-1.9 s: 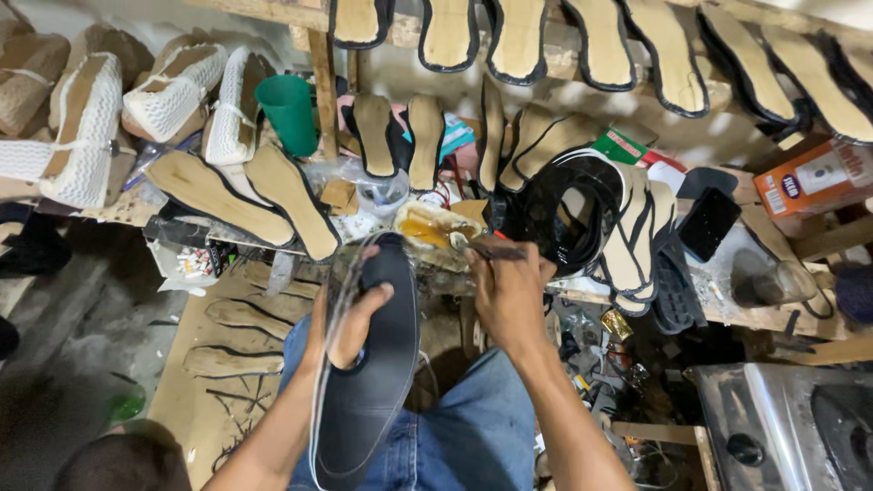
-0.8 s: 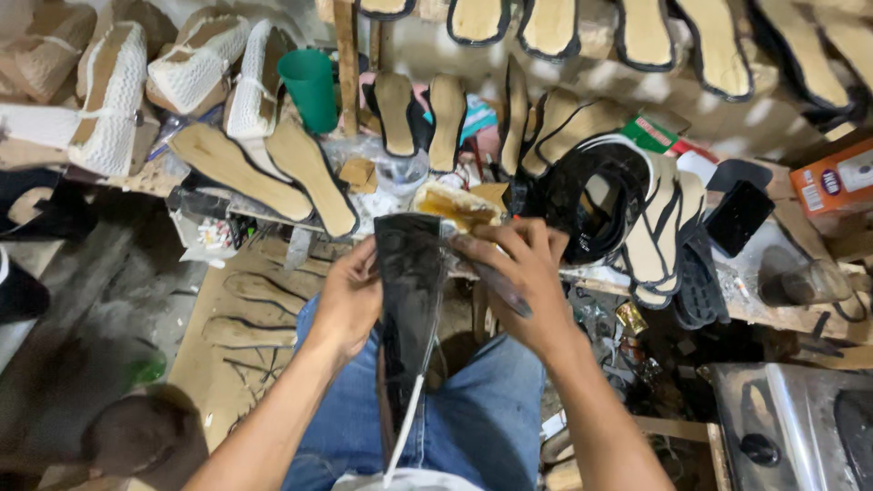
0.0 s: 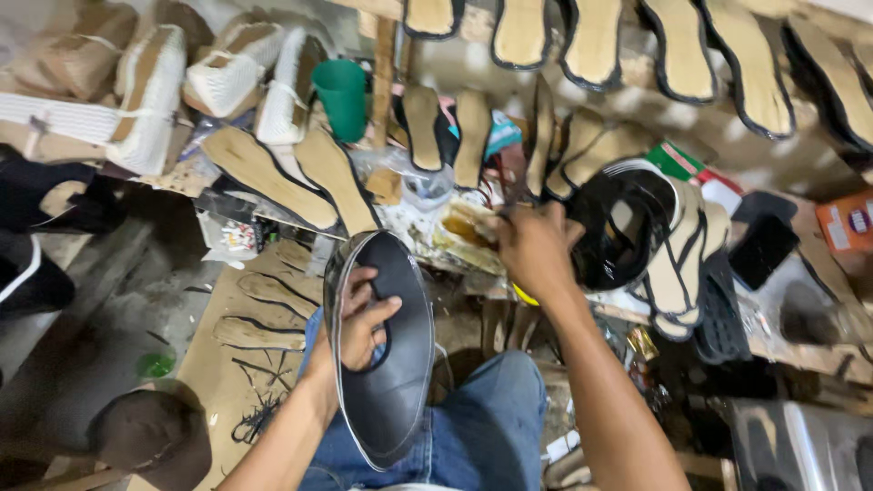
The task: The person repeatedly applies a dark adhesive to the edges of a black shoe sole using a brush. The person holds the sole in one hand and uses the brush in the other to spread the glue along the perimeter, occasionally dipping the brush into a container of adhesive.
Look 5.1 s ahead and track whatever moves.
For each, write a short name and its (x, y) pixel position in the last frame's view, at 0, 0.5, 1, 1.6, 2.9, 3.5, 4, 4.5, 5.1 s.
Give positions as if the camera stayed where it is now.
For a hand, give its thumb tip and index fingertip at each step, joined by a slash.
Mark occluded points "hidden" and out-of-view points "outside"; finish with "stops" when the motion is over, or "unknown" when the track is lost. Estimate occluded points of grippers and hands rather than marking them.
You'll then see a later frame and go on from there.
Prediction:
glue brush with dark handle: (511, 213) (527, 274) (496, 307) (514, 281) (531, 278) (513, 262) (513, 258) (494, 315) (494, 285)
black shoe upper with white trim: (382, 348) (407, 324) (371, 296) (364, 296) (353, 298) (302, 325) (348, 351) (339, 326) (377, 330)
left hand: (394, 299)/(381, 276) (415, 279)/(411, 281) (365, 249)/(363, 238) (395, 282)/(399, 275) (411, 310)/(414, 320) (365, 271)/(382, 292) (376, 323)/(398, 295) (353, 265)/(376, 286) (393, 289)/(393, 275)
right hand: (491, 227)/(508, 230) (497, 283)/(491, 278) (481, 313)/(479, 286) (484, 297)/(477, 286) (502, 286)/(491, 270) (491, 281)/(502, 279) (479, 267)/(474, 253) (469, 325)/(470, 323) (467, 288)/(460, 272)

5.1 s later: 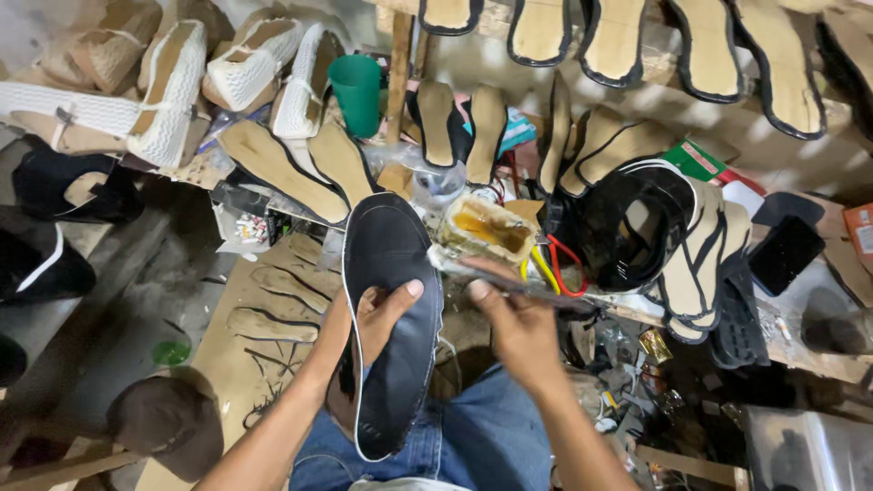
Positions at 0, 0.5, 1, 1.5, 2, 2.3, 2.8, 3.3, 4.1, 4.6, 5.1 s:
glue brush with dark handle: (507, 282) (497, 322) (528, 271) (510, 305) (495, 310) (501, 292) (502, 296) (682, 309) (612, 328) (526, 361) (604, 272)
black shoe upper with white trim: (389, 325) (352, 283) (382, 269) (368, 256) (390, 261) (381, 261) (366, 213) (544, 185) hidden hidden hidden
left hand: (406, 284)/(406, 270) (374, 248)/(379, 266) (407, 287)/(379, 258) (401, 272)/(385, 249) (407, 279)/(389, 245) (402, 285)/(404, 250) (402, 233)/(378, 208) (487, 299)/(513, 254) unknown
right hand: (480, 285)/(473, 269) (461, 327)/(462, 300) (496, 276)/(505, 249) (475, 305)/(474, 300) (471, 326)/(472, 319) (478, 301)/(476, 282) (433, 336)/(550, 244) (573, 306)/(738, 249) (588, 332)/(632, 296) (504, 364)/(539, 334) (565, 284)/(660, 246)

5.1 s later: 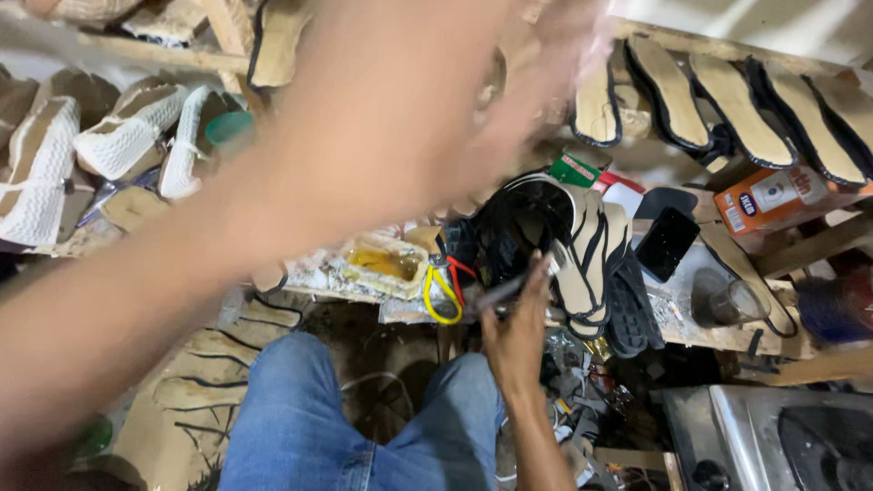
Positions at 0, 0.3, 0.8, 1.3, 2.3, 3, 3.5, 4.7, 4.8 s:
glue brush with dark handle: (511, 286) (564, 279) (614, 331) (430, 240) (438, 327) (433, 338) (444, 262) (450, 270) (426, 254)
black shoe upper with white trim: (527, 225) (527, 225) (470, 275) (245, 389) (359, 338) (359, 358) (306, 401) (304, 376) (303, 378)
left hand: (545, 87)/(543, 60) (478, 304)/(485, 283) (421, 330)/(431, 302) (271, 431)/(259, 413) (347, 333)/(349, 285) (336, 332)/(336, 290) (327, 328)/(313, 279) (328, 330)/(302, 281) (334, 325)/(313, 285)
right hand: (481, 303)/(553, 255) (528, 276)/(619, 259) (580, 322)/(628, 291) (412, 252)/(419, 244) (412, 331)/(406, 302) (403, 322)/(403, 298) (423, 278)/(427, 268) (423, 288)/(425, 280) (414, 267)/(421, 264)

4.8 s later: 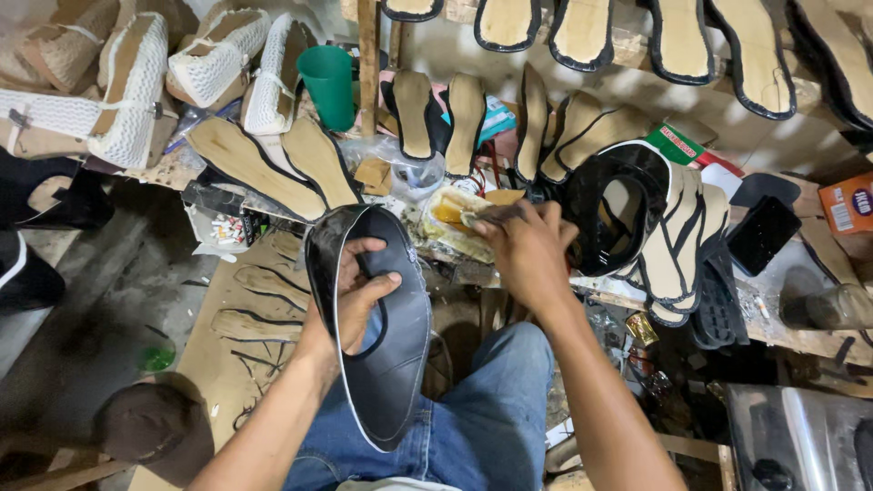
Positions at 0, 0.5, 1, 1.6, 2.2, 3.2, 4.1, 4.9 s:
glue brush with dark handle: (496, 214) (528, 248) (508, 288) (519, 260) (522, 278) (512, 254) (527, 249) (472, 269)
black shoe upper with white trim: (371, 325) (370, 317) (352, 295) (365, 297) (342, 286) (294, 318) (376, 351) (367, 317)
left hand: (400, 276)/(381, 233) (397, 283)/(377, 249) (384, 256)/(350, 239) (403, 300)/(413, 280) (385, 284)/(389, 271) (373, 299)/(392, 302) (405, 294)/(404, 277) (397, 284)/(397, 303)
right hand: (483, 226)/(489, 224) (494, 260)/(483, 263) (483, 291)/(485, 258) (488, 269)/(479, 256) (492, 290)/(477, 279) (488, 267)/(482, 261) (479, 249)/(473, 238) (446, 279)/(459, 241)

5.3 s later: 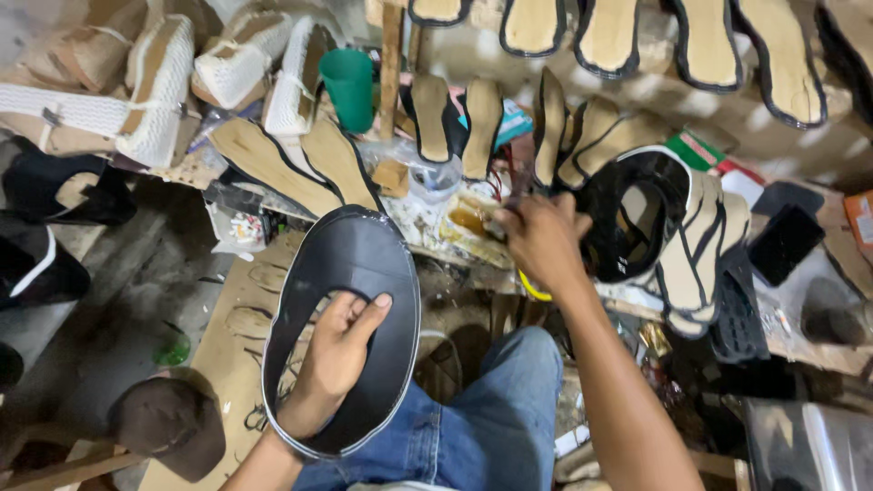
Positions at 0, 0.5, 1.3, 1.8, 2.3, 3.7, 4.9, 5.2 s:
glue brush with dark handle: (516, 211) (550, 272) (537, 276) (513, 302) (495, 359) (566, 303) (592, 336) (577, 351)
black shoe upper with white trim: (341, 330) (365, 325) (393, 295) (380, 273) (383, 260) (415, 198) hidden hidden
left hand: (385, 297)/(378, 311) (415, 294)/(404, 315) (417, 283)/(398, 291) (395, 254)/(381, 281) (386, 241)/(374, 265) (438, 217)/(429, 206) unknown
right hand: (497, 217)/(516, 224) (511, 271)/(502, 256) (513, 276)/(516, 257) (479, 306)/(475, 289) (465, 369)/(464, 351) (481, 345)/(610, 262) (578, 338)/(597, 310) unknown

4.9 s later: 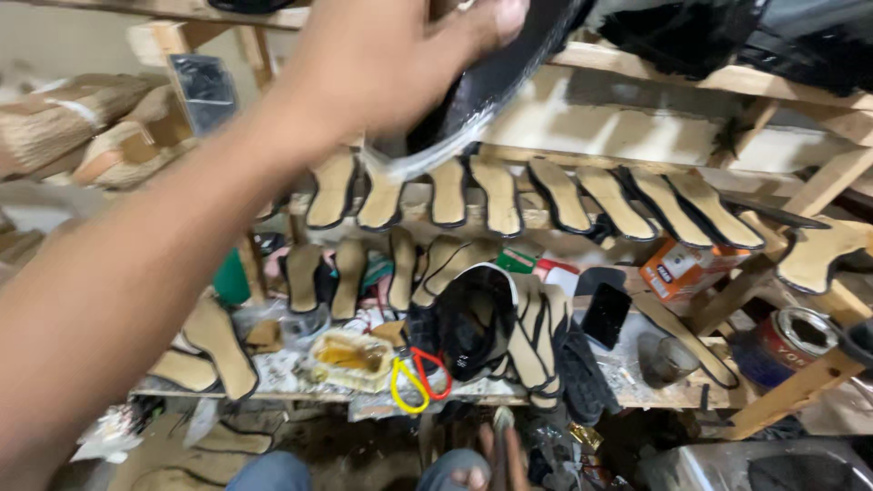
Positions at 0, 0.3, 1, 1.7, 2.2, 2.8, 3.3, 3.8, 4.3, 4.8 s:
glue brush with dark handle: (501, 450) (496, 472) outside outside (528, 468) (386, 343) (444, 348) (410, 396) (403, 411) (381, 446)
black shoe upper with white trim: (477, 321) (477, 321) (477, 321) (481, 319) (419, 427) outside outside (284, 421) (323, 490) outside

